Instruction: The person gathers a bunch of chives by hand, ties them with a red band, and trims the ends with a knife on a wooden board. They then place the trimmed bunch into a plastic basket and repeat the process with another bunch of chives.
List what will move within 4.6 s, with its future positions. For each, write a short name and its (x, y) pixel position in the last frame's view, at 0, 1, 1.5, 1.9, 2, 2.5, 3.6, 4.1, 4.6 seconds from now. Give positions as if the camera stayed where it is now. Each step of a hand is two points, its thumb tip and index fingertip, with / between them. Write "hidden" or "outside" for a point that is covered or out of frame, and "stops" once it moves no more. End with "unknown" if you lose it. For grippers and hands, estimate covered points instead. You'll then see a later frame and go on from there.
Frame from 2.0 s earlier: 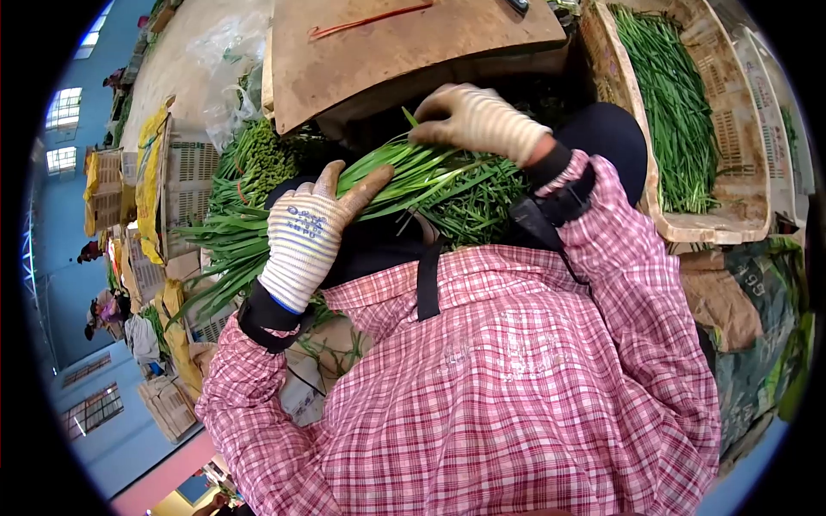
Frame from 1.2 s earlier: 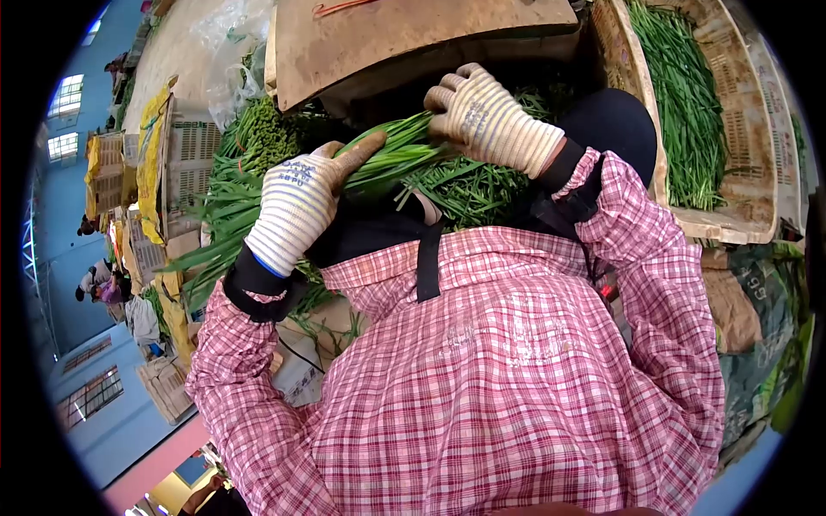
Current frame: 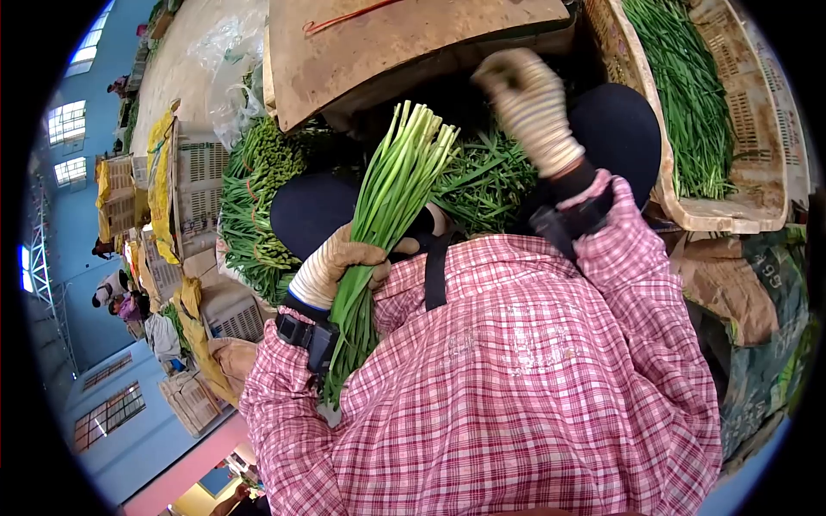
bunch of green chives: (381, 219) (381, 208) (393, 200) (374, 205) (376, 205) (377, 209) (394, 221) (393, 224) (370, 209)
left hand: (380, 252)/(398, 215) (377, 243)/(398, 207) (394, 241)/(411, 206) (369, 230)/(395, 202) (370, 228)/(396, 202) (369, 241)/(394, 210) (401, 261)/(396, 218) (390, 261)/(381, 201) (344, 250)/(370, 186)
right hand: (476, 87)/(477, 75) (455, 108)/(458, 103) (430, 150)/(437, 137) (450, 134)/(460, 113) (426, 164)/(440, 143) (461, 100)/(456, 102) (435, 130)/(436, 114) (457, 87)/(450, 76) (440, 122)/(442, 117)

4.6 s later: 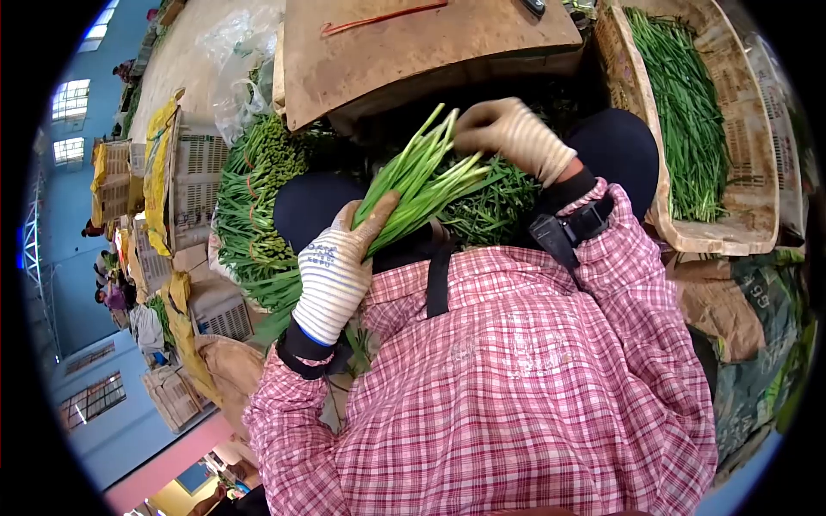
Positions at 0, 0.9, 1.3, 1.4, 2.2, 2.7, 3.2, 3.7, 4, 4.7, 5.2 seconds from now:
bunch of green chives: (385, 217) (533, 62) (526, 54) (440, 132) (404, 170) outside (309, 37) (321, 87) (329, 83) (334, 81) (337, 81)
left hand: (354, 256)/(387, 194) (471, 114)/(531, 49) (399, 167)/(423, 133) (355, 191)/(463, 183) (440, 260)/(455, 192) (368, 20)/outside (357, 42)/(354, 27) (339, 92)/(376, 63) (344, 101)/(378, 61) (350, 107)/(379, 69) (359, 105)/(380, 72)
right hand: (461, 137)/(461, 131) outside outside (428, 114)/(394, 73) (436, 191)/(420, 156) outside (308, 40)/(337, 19) (370, 113)/(386, 121) (393, 84)/(421, 73) (408, 92)/(416, 72) (386, 116)/(388, 82)

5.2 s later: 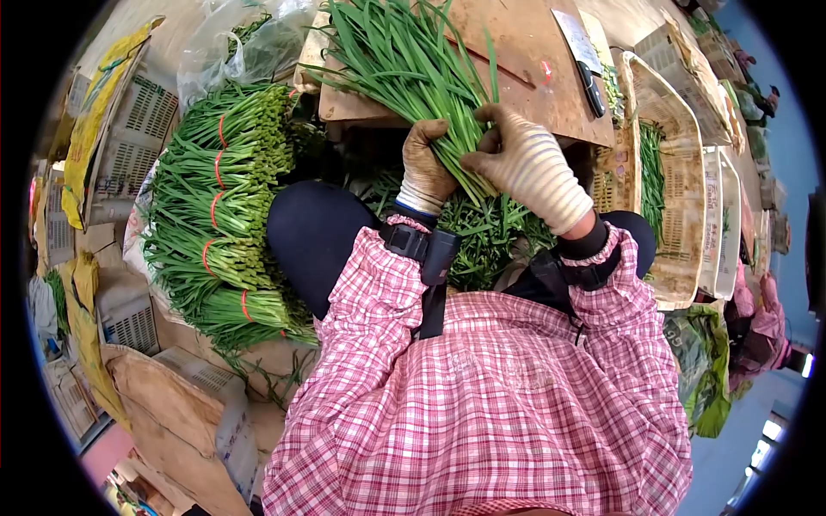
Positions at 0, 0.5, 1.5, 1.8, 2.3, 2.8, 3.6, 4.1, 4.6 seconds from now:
bunch of green chives: (423, 88) (423, 84) (428, 83) (426, 77) (432, 76) (433, 76) (430, 80) (425, 77) (467, 51)
left hand: (438, 124)/(462, 99) (434, 116)/(469, 97) (447, 124)/(474, 110) (461, 130)/(475, 108) (444, 108)/(478, 111) (409, 106)/(474, 91) (450, 108)/(481, 99) (477, 122)/(485, 100) (525, 120)/(515, 88)
right hand: (474, 151)/(482, 118) (483, 152)/(475, 139) (489, 102)/(489, 87) outside (540, 163)/(527, 153) (451, 92)/(467, 88) (508, 176)/(517, 157) (483, 185)/(502, 143) (516, 95)/(512, 58)

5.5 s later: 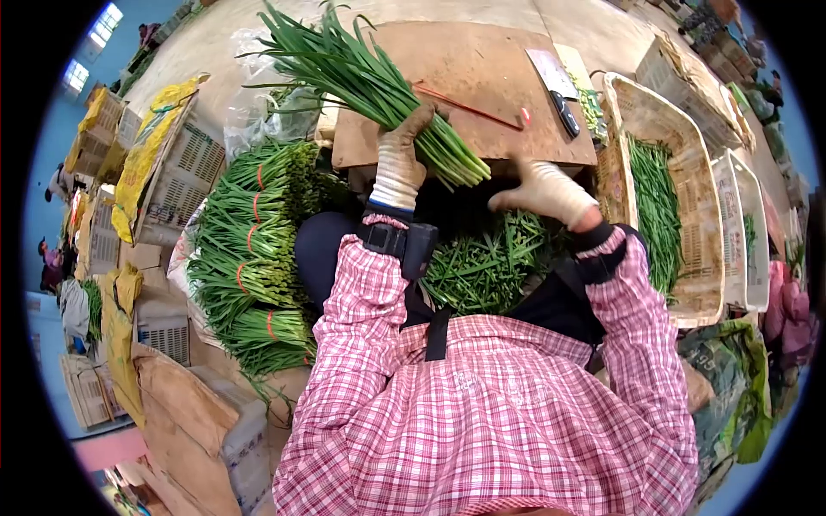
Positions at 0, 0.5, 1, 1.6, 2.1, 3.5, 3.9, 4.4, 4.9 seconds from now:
bunch of green chives: (374, 93) (561, 71) (601, 11) (440, 76) (450, 74) stops
red tie band: (475, 111) (475, 111) (488, 126) (536, 131) (493, 125) (501, 104) stops
left hand: (426, 110)/(431, 103) (553, 106)/(552, 98) (427, 95)/(417, 90) (408, 89)/(401, 90) (407, 99)/(402, 96) (452, 113)/(441, 111) (419, 104)/(404, 94) (462, 83)/(444, 67) (518, 104)/(512, 84)
right hand: (498, 202)/(500, 149) (551, 139)/(542, 131) (586, 17)/(572, 22) (443, 112)/(443, 118) (496, 132)/(502, 125) (470, 127)/(475, 125) (560, 119)/(555, 125) (642, 288)/(649, 305) (610, 216)/(611, 220)

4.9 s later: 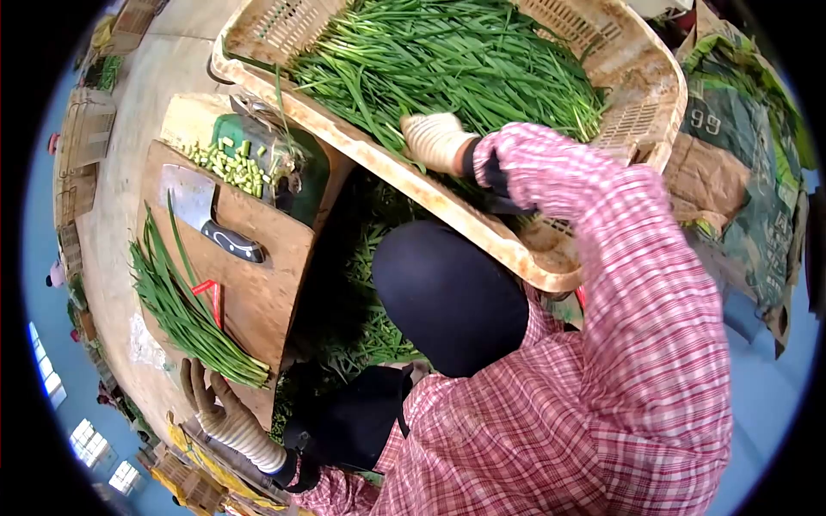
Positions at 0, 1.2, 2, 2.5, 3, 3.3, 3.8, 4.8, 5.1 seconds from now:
bunch of green chives: (387, 116) (492, 94) (501, 107) (497, 165) (442, 79) (374, 113) (363, 110) (376, 91) (380, 109)
left hand: (212, 380)/(193, 366) (246, 369)/(233, 354) (256, 370)/(244, 355) (472, 196)/(497, 126) (457, 155)/(402, 87) (339, 289)/(333, 253) (330, 284)/(322, 261) (338, 281)/(331, 261) (338, 281)/(332, 262)
right hand: (411, 145)/(418, 140) (544, 154)/(551, 151) (541, 146)/(548, 148) (525, 223)/(503, 218) outside/(379, 6) (310, 95)/(309, 58) (324, 66)/(335, 42) (325, 60)/(338, 49) (322, 75)/(337, 56)

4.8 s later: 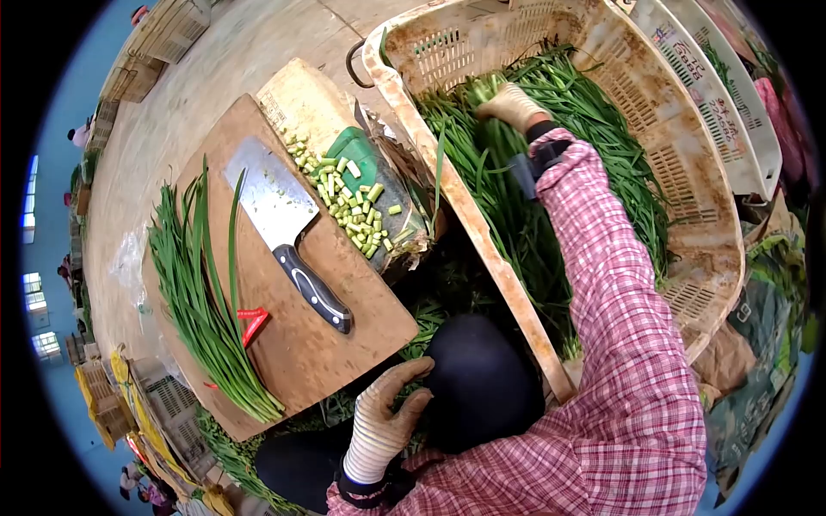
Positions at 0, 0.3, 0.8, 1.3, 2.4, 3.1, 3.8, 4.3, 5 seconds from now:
bunch of green chives: (506, 174) (497, 192) (505, 170) (545, 172) hidden outside outside (201, 394) outside
left hand: (431, 392)/(425, 363) (429, 389)/(424, 363) (431, 398)/(426, 369) (424, 411)/(420, 383) outside outside outside/(194, 509) (302, 410)/(242, 361) outside/(184, 500)
right hand: (474, 113)/(488, 108) (461, 125)/(480, 111) (474, 119)/(481, 107) (523, 95)/(514, 82) unknown

